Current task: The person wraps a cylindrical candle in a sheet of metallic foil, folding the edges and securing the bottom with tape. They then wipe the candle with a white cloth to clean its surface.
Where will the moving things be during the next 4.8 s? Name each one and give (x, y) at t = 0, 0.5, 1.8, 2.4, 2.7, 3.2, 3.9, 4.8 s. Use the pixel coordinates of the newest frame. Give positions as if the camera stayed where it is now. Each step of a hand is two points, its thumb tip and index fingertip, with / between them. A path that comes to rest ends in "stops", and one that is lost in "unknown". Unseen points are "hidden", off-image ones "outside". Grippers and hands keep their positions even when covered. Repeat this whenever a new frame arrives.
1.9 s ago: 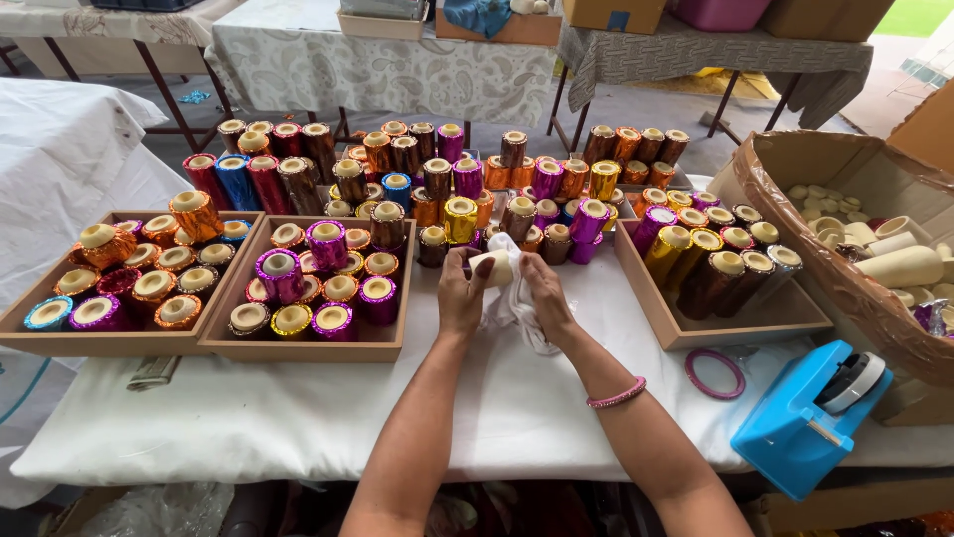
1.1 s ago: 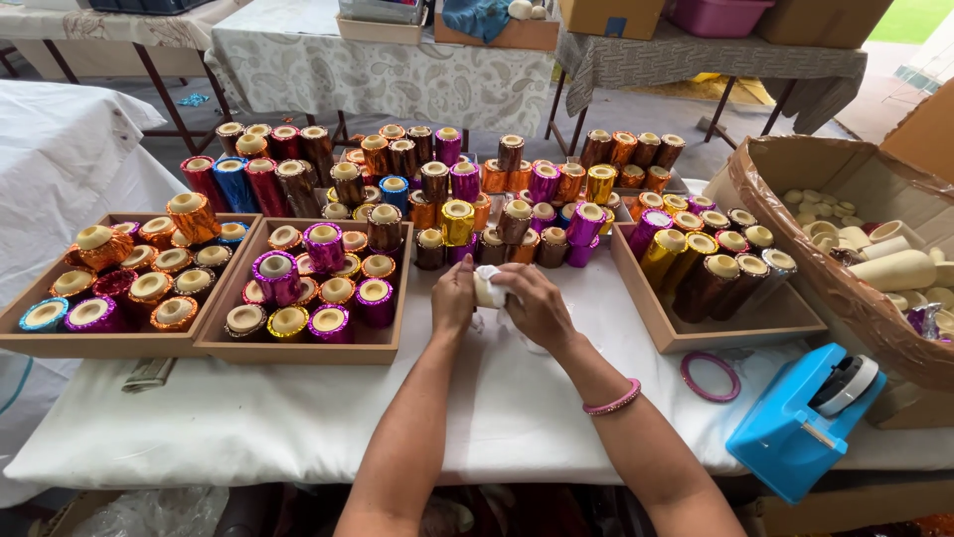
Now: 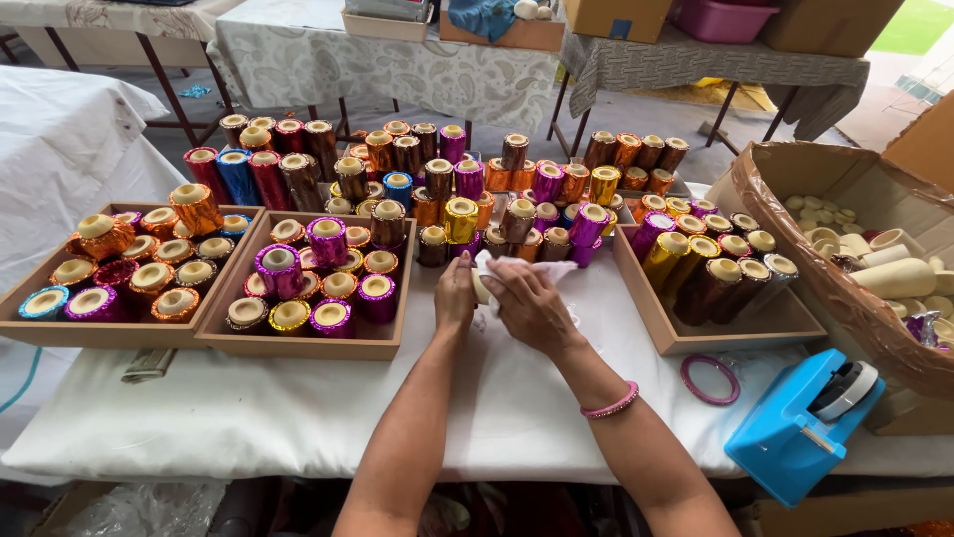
cream cylindrical candle: (480, 285) (493, 265) (479, 264) (509, 274) (510, 261) (495, 286) (499, 261) (505, 272)
white cloth: (525, 283) (526, 304) (518, 289) (527, 282) (533, 297) (509, 275) (527, 286) (521, 307)
left hand: (463, 253)/(475, 272) (488, 259)/(479, 248) (499, 264)/(467, 247) (512, 278)/(500, 270) (517, 279)/(488, 257) (514, 291)/(497, 264) (506, 260)/(491, 251) (502, 261)/(493, 247)
right hand: (499, 293)/(491, 276) (516, 279)/(515, 263) (504, 294)/(526, 266) (523, 260)/(518, 245) (538, 255)/(520, 258) (516, 293)/(502, 280) (526, 267)/(519, 261) (513, 280)/(511, 265)

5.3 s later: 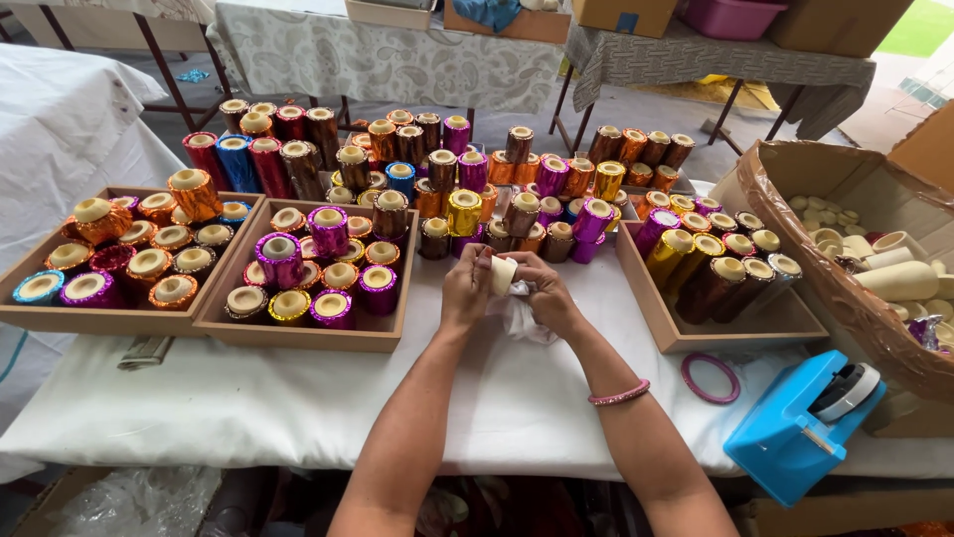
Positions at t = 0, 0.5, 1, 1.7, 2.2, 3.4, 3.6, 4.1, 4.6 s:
white cloth: (522, 310) (519, 302) (522, 295) (520, 294) (520, 280) (515, 285) (520, 261) (514, 282) (505, 267)
right hand: (506, 296)/(493, 278) (514, 285)/(509, 261) (522, 281)/(517, 258) (521, 266)/(512, 247) (521, 277)/(517, 244) (510, 288)/(506, 268) (529, 285)/(510, 275) (514, 278)/(517, 255) (501, 290)/(500, 269)

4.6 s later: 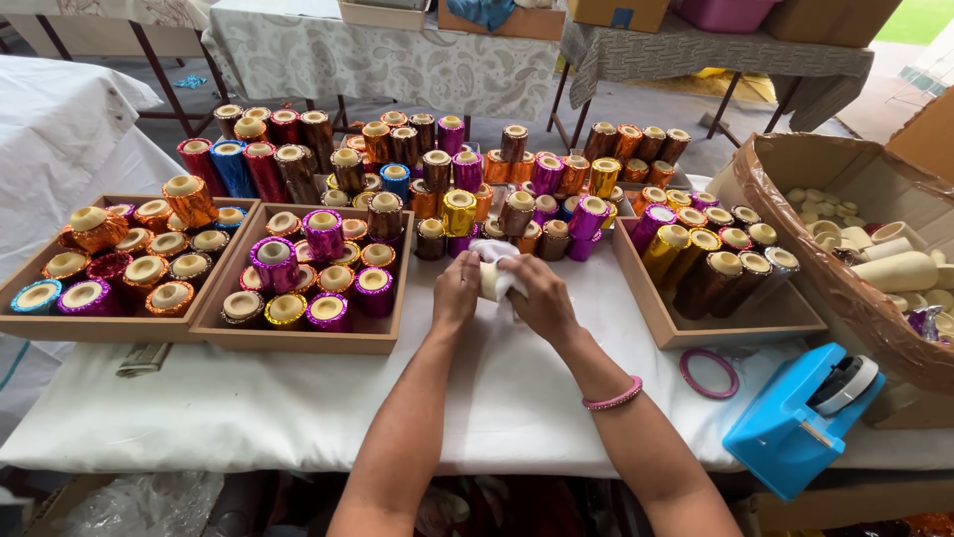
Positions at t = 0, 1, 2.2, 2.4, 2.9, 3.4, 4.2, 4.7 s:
cream cylindrical candle: (487, 280) (492, 279) (488, 284) (494, 280) (497, 279) (489, 268) (493, 285) (479, 255)
white cloth: (502, 268) (511, 297) (505, 268) (511, 300) (518, 282) (519, 290) (509, 277) (516, 303)
left hand: (475, 251)/(479, 262) (478, 250)/(484, 263) (473, 250)/(483, 269) (477, 252)/(483, 263) (487, 250)/(490, 264) (491, 250)/(481, 254) (474, 251)/(478, 271) (495, 255)/(460, 240)
right hand: (500, 291)/(498, 270) (512, 286)/(503, 261) (508, 282)/(491, 268) (505, 281)/(499, 261) (520, 278)/(506, 257) (520, 266)/(525, 254) (510, 291)/(499, 269) (512, 299)/(517, 279)

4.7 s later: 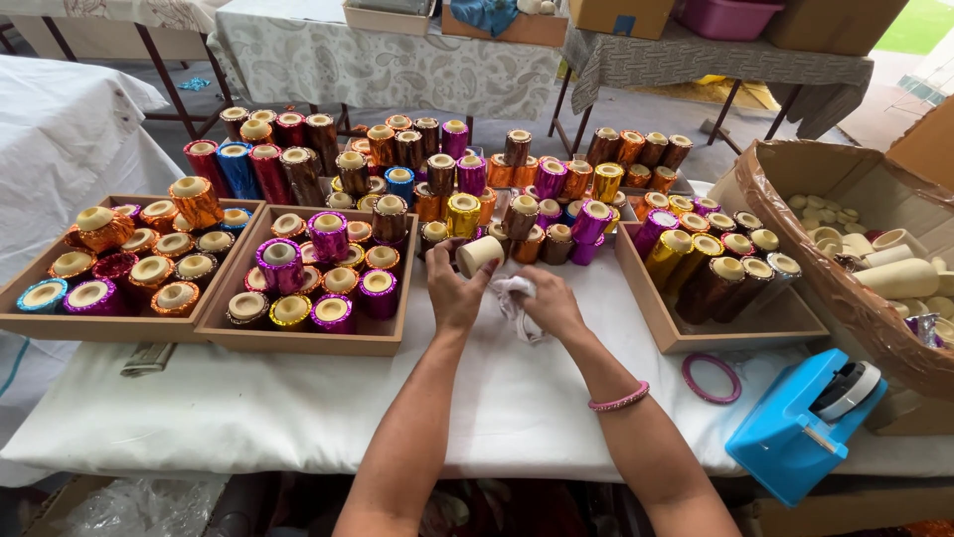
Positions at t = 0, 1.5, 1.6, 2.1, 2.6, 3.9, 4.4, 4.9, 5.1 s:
cream cylindrical candle: (480, 257) (494, 263) (487, 268) (475, 265) (486, 273) (489, 295) (504, 284) (483, 278) (498, 274)
white cloth: (517, 304) (518, 288) (515, 295) (511, 284) (498, 278) (499, 298) (530, 273) (506, 276) (522, 290)
left hand: (496, 257)/(461, 242) (503, 261)/(482, 250) (501, 263)/(482, 255) (497, 257)/(476, 237) (489, 258)/(480, 274) (508, 292)/(500, 284) (518, 301)/(497, 265) (492, 266)/(499, 268) (511, 268)/(495, 252)
right hand: (513, 300)/(517, 280) (528, 263)/(519, 263) (515, 268)/(508, 265) (507, 297)/(516, 257) (496, 297)/(491, 259) (496, 311)/(494, 290) (534, 285)/(539, 261) (496, 293)/(511, 269) (519, 277)/(521, 259)

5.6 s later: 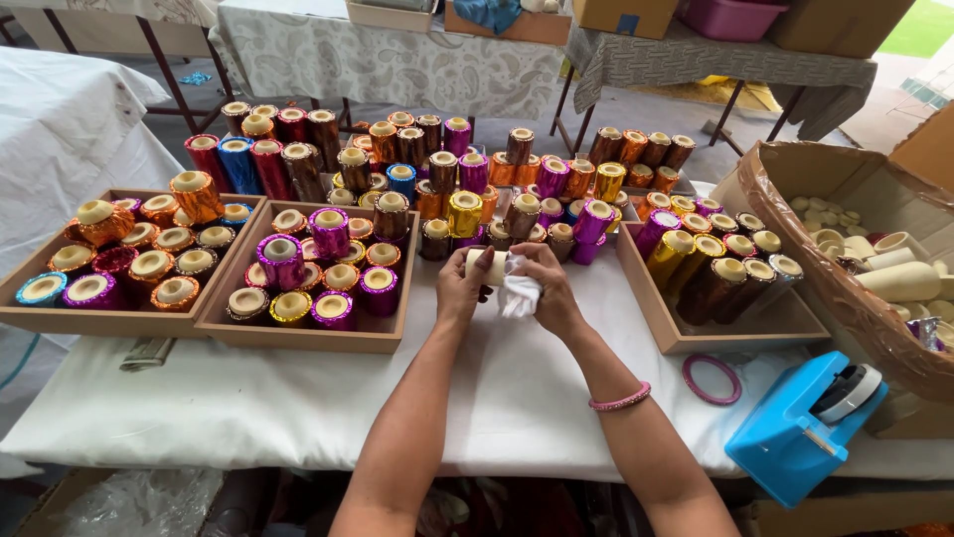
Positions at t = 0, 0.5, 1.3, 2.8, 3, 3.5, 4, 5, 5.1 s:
cream cylindrical candle: (487, 267) (494, 275) (485, 278) (495, 279) (492, 282) (498, 279) (492, 277) (492, 287) (496, 285)
white cloth: (520, 291) (518, 266) (497, 275) (513, 297) (513, 280) (522, 286) (500, 286) (507, 280) (514, 293)
left hand: (490, 251)/(487, 252) (501, 260)/(490, 259) (475, 248)/(485, 260) (480, 250)/(487, 261) (481, 252)/(489, 270) (497, 256)/(489, 262) (478, 251)/(478, 269) stops
right hand: (520, 272)/(516, 259) (526, 287)/(515, 254) (503, 287)/(484, 263) (513, 285)/(508, 263) (511, 291)/(505, 264) (519, 282)/(514, 262) (505, 299)/(500, 281) (504, 296)/(487, 273) (512, 289)/(501, 263)

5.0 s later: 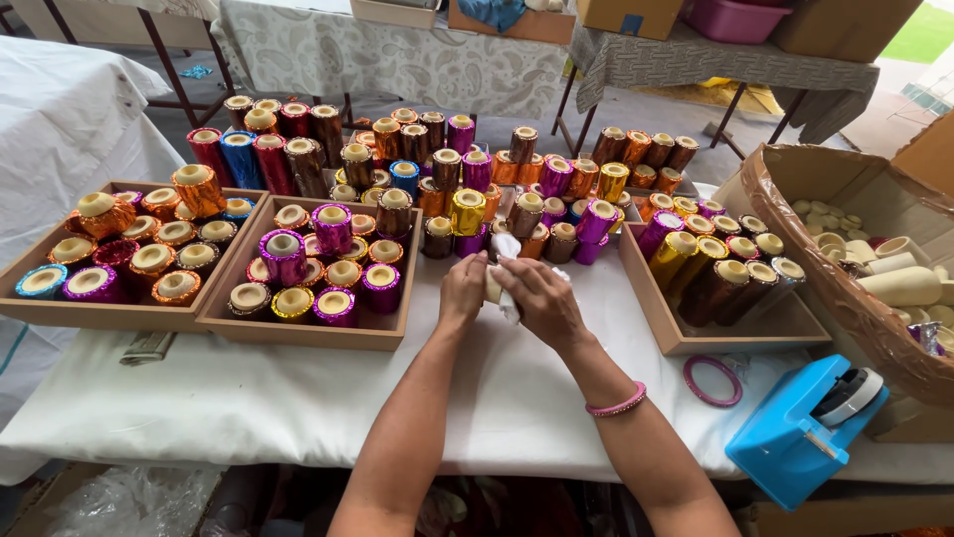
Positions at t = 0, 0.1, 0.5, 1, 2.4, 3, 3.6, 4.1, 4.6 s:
white cloth: (510, 277) (516, 291) (520, 281) (516, 298) (512, 274) (517, 310) (522, 303) (510, 275) (517, 315)
left hand: (481, 251)/(487, 266) (486, 250)/(487, 268) (496, 253)/(494, 271) (500, 252)/(489, 257) (488, 257)/(489, 272) (493, 252)/(491, 256) (486, 248)/(484, 264) (485, 254)/(490, 268) (505, 262)/(484, 261)
right hand: (506, 294)/(490, 271) (514, 287)/(503, 261) (517, 289)/(508, 265) (517, 280)/(520, 268) (511, 284)/(511, 264) (512, 277)/(508, 271) (508, 293)/(516, 275) (513, 291)/(504, 272) (508, 290)/(508, 279)

